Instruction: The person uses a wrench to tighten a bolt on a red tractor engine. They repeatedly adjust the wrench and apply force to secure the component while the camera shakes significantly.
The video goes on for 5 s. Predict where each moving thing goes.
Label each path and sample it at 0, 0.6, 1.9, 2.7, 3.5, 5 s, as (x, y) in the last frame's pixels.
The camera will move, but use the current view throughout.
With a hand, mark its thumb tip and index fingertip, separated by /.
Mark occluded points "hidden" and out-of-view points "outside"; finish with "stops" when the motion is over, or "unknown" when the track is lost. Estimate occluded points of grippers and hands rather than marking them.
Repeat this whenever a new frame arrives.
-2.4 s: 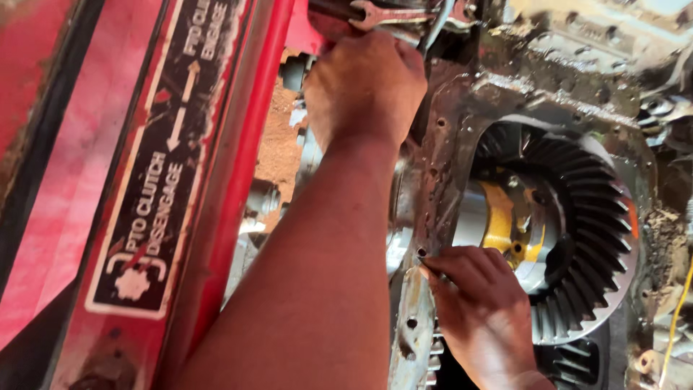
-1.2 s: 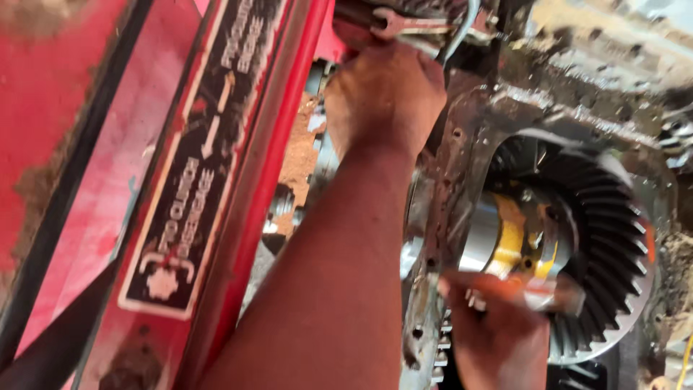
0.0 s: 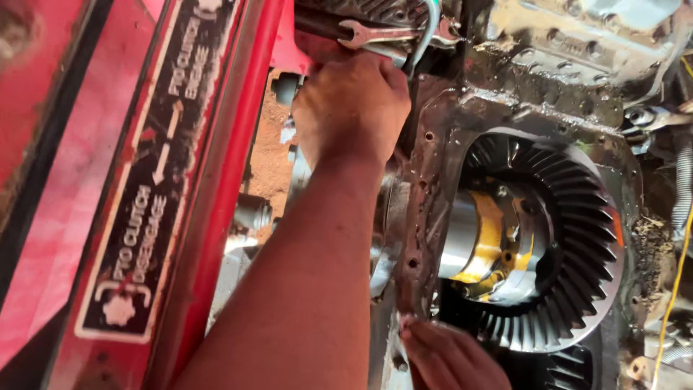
flat orange metal scraper blade: (409, 323) (414, 310) (440, 223) (439, 240) (468, 294) (408, 291)
left hand: (382, 62)/(372, 79) (386, 62)/(373, 86) (384, 67)/(369, 98) (385, 67)/(366, 91) (381, 71)/(365, 98) (382, 68)/(375, 82)
right hand: (407, 328)/(409, 311) (410, 321)/(407, 304) (441, 272)/(432, 233) (445, 241)/(441, 207) (474, 298)/(479, 293) (425, 362)/(415, 320)

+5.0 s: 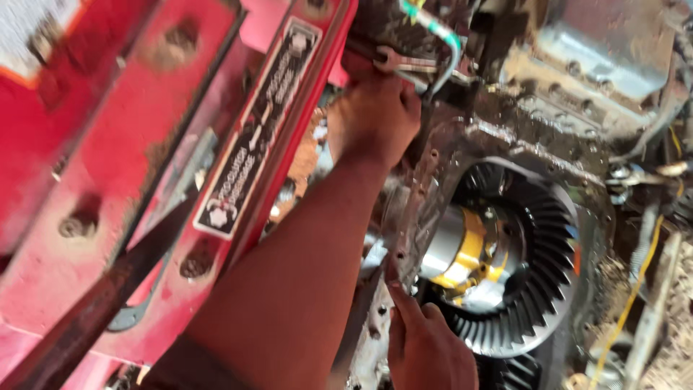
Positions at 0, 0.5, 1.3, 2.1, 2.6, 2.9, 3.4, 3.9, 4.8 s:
flat orange metal scraper blade: (393, 273) (395, 264) (395, 258) (408, 234) (415, 193) (413, 191) (413, 205) (413, 204) (425, 196)
left hand: (406, 91)/(399, 101) (401, 98)/(390, 113) (404, 102)/(392, 113) (402, 95)/(390, 107) (407, 96)/(391, 112) (405, 91)/(399, 96) (405, 91)/(391, 104) (405, 93)/(394, 99) (407, 86)/(391, 97)
right hand: (396, 331)/(394, 297) (398, 310)/(395, 270) (402, 275)/(402, 243) (411, 275)/(413, 254) (418, 226)/(419, 218) (412, 232)/(414, 219) (416, 216)/(416, 197) (418, 221)/(420, 203) (429, 206)/(428, 187)

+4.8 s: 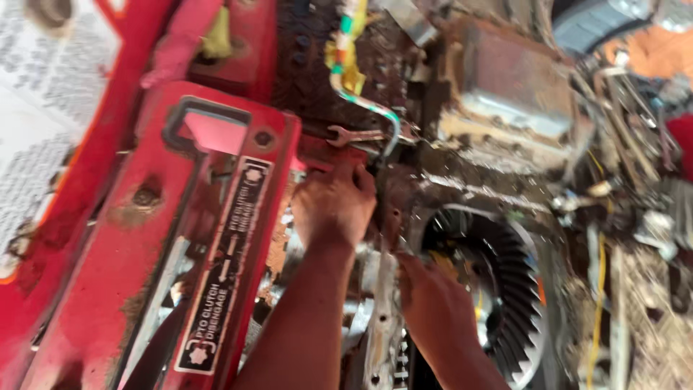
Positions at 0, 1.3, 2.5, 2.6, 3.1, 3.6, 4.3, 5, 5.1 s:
flat orange metal scraper blade: (398, 251) (398, 233) (394, 233) (397, 222) (420, 229) (406, 219) (405, 245) (405, 227) (401, 218)
right hand: (404, 261)/(400, 242) (400, 253)/(397, 234) (401, 240)/(398, 226) (396, 243)/(391, 225) (420, 244)/(414, 233) (411, 238)/(409, 228) (403, 245)/(401, 234) (404, 241)/(404, 240) (406, 228)/(401, 216)

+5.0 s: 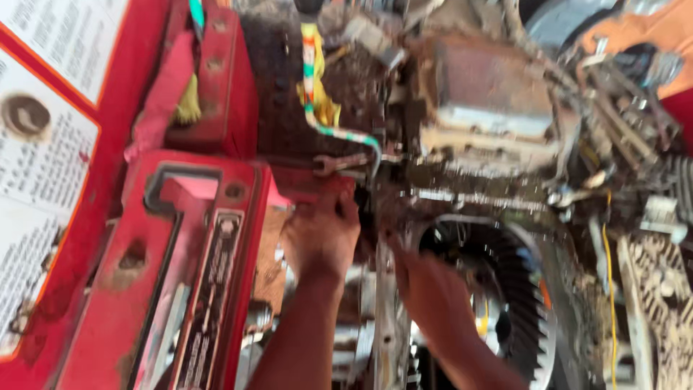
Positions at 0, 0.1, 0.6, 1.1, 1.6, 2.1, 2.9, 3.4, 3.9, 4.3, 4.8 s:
flat orange metal scraper blade: (393, 245) (388, 237) (393, 197) (399, 230) (391, 193) (386, 190) (398, 185) (399, 207) (408, 237) (398, 209) (382, 214)
right hand: (394, 259)/(395, 257) (393, 246)/(388, 235) (391, 209)/(390, 193) (402, 234)/(402, 224) (393, 204)/(394, 182) (378, 194)/(380, 172) (394, 208)/(394, 183) (403, 221)/(399, 193) (407, 250)/(407, 230) (394, 218)/(397, 204) (378, 219)/(376, 203)

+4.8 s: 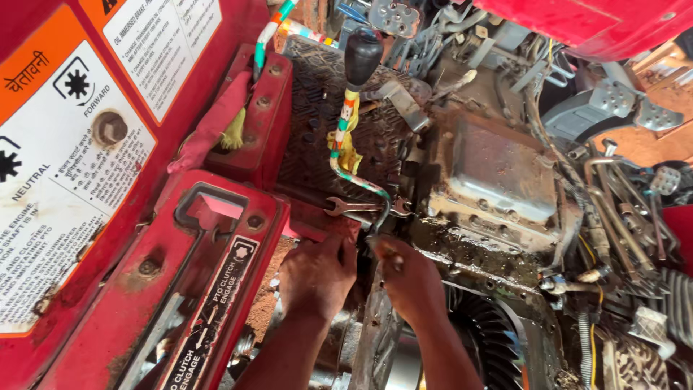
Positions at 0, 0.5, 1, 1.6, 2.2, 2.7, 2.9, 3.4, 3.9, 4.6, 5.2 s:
flat orange metal scraper blade: (387, 252) (384, 294) (360, 293) (402, 322) (406, 316) (437, 291) (387, 301) (381, 307) (388, 285) (401, 280) (391, 267)
left hand: (349, 240)/(341, 244) (343, 233)/(337, 247) (331, 222)/(330, 245) (337, 225)/(333, 239) (338, 223)/(334, 239) (338, 222)/(336, 237) (340, 223)/(337, 240) (341, 223)/(338, 244) (338, 223)/(337, 236) (339, 224)/(340, 241) (339, 217)/(337, 232)
right hand: (382, 257)/(383, 241) (395, 310)/(387, 289) (360, 304)/(358, 283) (397, 338)/(399, 321) (423, 340)/(418, 303) (413, 300)/(405, 291) (388, 307)/(385, 292) (388, 302)/(386, 295) (392, 306)/(385, 289) (399, 319)/(392, 298) (394, 299)/(387, 282)

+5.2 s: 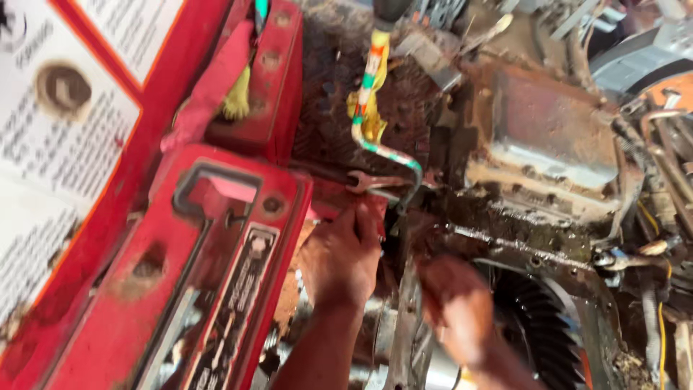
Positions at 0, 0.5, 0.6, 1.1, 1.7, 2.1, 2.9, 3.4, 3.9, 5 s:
flat orange metal scraper blade: (424, 265) (429, 261) (423, 270) (429, 263) (423, 266) (421, 310) (423, 279) (435, 268) (440, 282) (461, 333)
left hand: (365, 212)/(362, 229) (364, 218)/(361, 241) (365, 215)/(361, 238) (373, 225)/(367, 238) (382, 230)/(371, 247) (389, 209)/(374, 209) (380, 184)/(368, 200) (385, 189)/(369, 203) stops
right hand: (430, 302)/(422, 283) (433, 303)/(425, 284) (434, 301)/(423, 282) (435, 301)/(424, 286) (427, 301)/(418, 280) (438, 309)/(433, 295) (425, 301)/(418, 282) (421, 334)/(418, 329) (437, 312)/(430, 290) (427, 335)/(431, 333)

